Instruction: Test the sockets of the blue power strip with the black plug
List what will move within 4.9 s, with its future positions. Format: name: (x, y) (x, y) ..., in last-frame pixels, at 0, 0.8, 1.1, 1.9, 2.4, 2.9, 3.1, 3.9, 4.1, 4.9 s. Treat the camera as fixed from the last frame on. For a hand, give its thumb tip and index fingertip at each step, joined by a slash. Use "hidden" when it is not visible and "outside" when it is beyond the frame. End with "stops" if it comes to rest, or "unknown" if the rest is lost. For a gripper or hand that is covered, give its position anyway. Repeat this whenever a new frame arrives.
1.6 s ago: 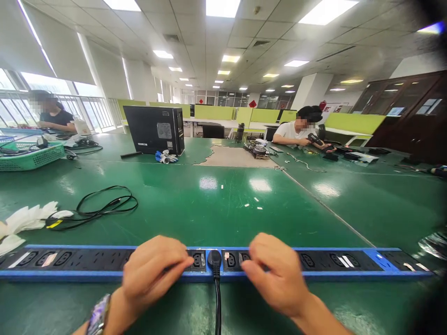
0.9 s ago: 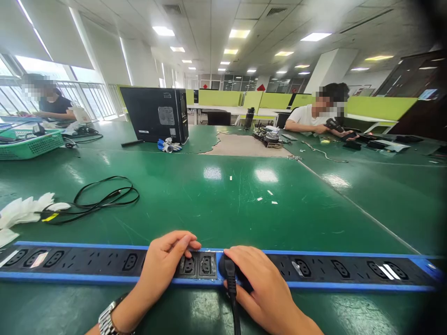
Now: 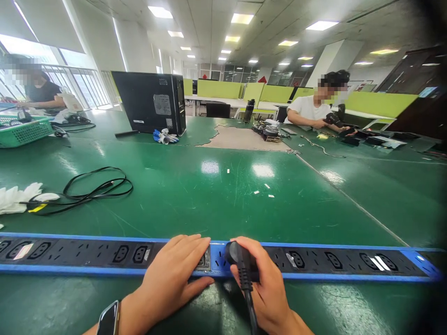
black power plug with cord: (239, 257) (283, 252) (286, 260) (283, 261) (282, 263) (279, 261) stops
left hand: (213, 278)/(210, 243) (206, 275)/(212, 247) (206, 274)/(212, 248) (159, 236)/(154, 238) (135, 235)/(131, 246) (135, 229)/(133, 241) (132, 229)/(134, 238) (127, 227)/(131, 236) (127, 226)/(131, 235) (125, 228)/(128, 240)
right hand: (237, 263)/(236, 242) (284, 244)/(277, 245) (277, 254)/(267, 247) (270, 254)/(270, 252) (264, 260)/(273, 253) (267, 255)/(277, 257) (269, 256)/(277, 258) (267, 253)/(274, 253) stops

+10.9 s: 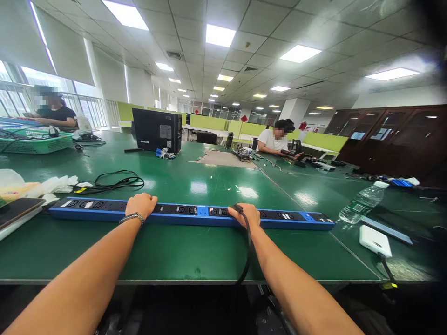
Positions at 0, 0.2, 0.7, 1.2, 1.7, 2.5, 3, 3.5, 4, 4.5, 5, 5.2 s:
left hand: (154, 198)/(151, 205) (154, 197)/(151, 205) (155, 197)/(151, 204) (156, 198)/(151, 204) (156, 197)/(150, 204) (235, 258)/(247, 233) (228, 223)/(230, 204) (200, 209)/(197, 207) (200, 209)/(198, 204) (267, 282)/(270, 243) (280, 301)/(280, 251) (247, 250)/(248, 222)
right hand: (228, 208)/(235, 215) (228, 208)/(235, 215) (240, 210)/(237, 202) (263, 175)/(253, 175) (315, 188)/(282, 168) (299, 175)/(272, 155) (284, 163)/(255, 152) (242, 177)/(242, 186) (235, 180)/(241, 191) (238, 174)/(240, 187) (241, 169)/(243, 182) (245, 174)/(243, 183)

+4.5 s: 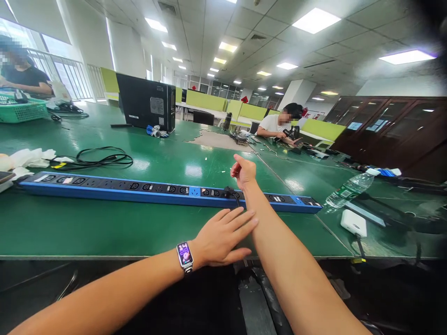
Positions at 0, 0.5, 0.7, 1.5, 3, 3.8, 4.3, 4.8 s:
black power plug with cord: (229, 192) (229, 192) (229, 192) (229, 191) (234, 187) (197, 190) (195, 187) (194, 186)
left hand: (253, 259)/(260, 223) (265, 276)/(270, 231) (236, 229)/(240, 202) (179, 184)/(174, 188) (177, 184)/(175, 185) stops
right hand: (233, 153)/(235, 167) (237, 148)/(238, 162) (241, 154)/(238, 163) (228, 197)/(227, 187) (229, 185)/(229, 187) (191, 186)/(198, 189) (191, 190)/(198, 183) (190, 193)/(191, 181)

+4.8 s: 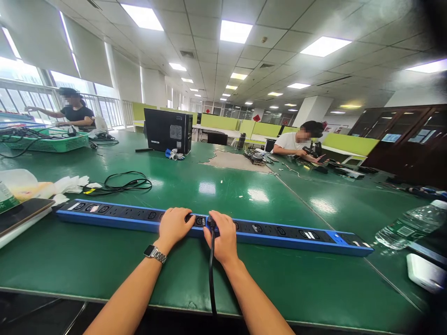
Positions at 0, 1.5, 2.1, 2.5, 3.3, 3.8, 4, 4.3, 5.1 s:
black power plug with cord: (212, 221) (213, 224) (213, 224) (214, 223) (254, 224) (252, 224) (251, 226) (251, 226) (259, 225)
left hand: (194, 216)/(192, 214) (199, 227)/(195, 213) (201, 235)/(198, 217) stops
right hand: (207, 227)/(208, 213) (209, 226)/(211, 216) (209, 225)/(212, 215) (209, 222)/(213, 217) (253, 221)/(250, 219) (248, 223)/(245, 219) (245, 224)/(244, 220) (243, 225)/(248, 218) (250, 221)/(252, 219)

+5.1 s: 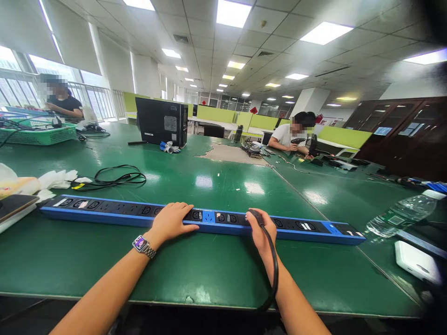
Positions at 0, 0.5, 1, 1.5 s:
black power plug with cord: (257, 217) (225, 216) (215, 214) (210, 216)
right hand: (248, 213)/(250, 211) (219, 210)/(220, 213) (208, 209)/(210, 213) (204, 215)/(208, 210)

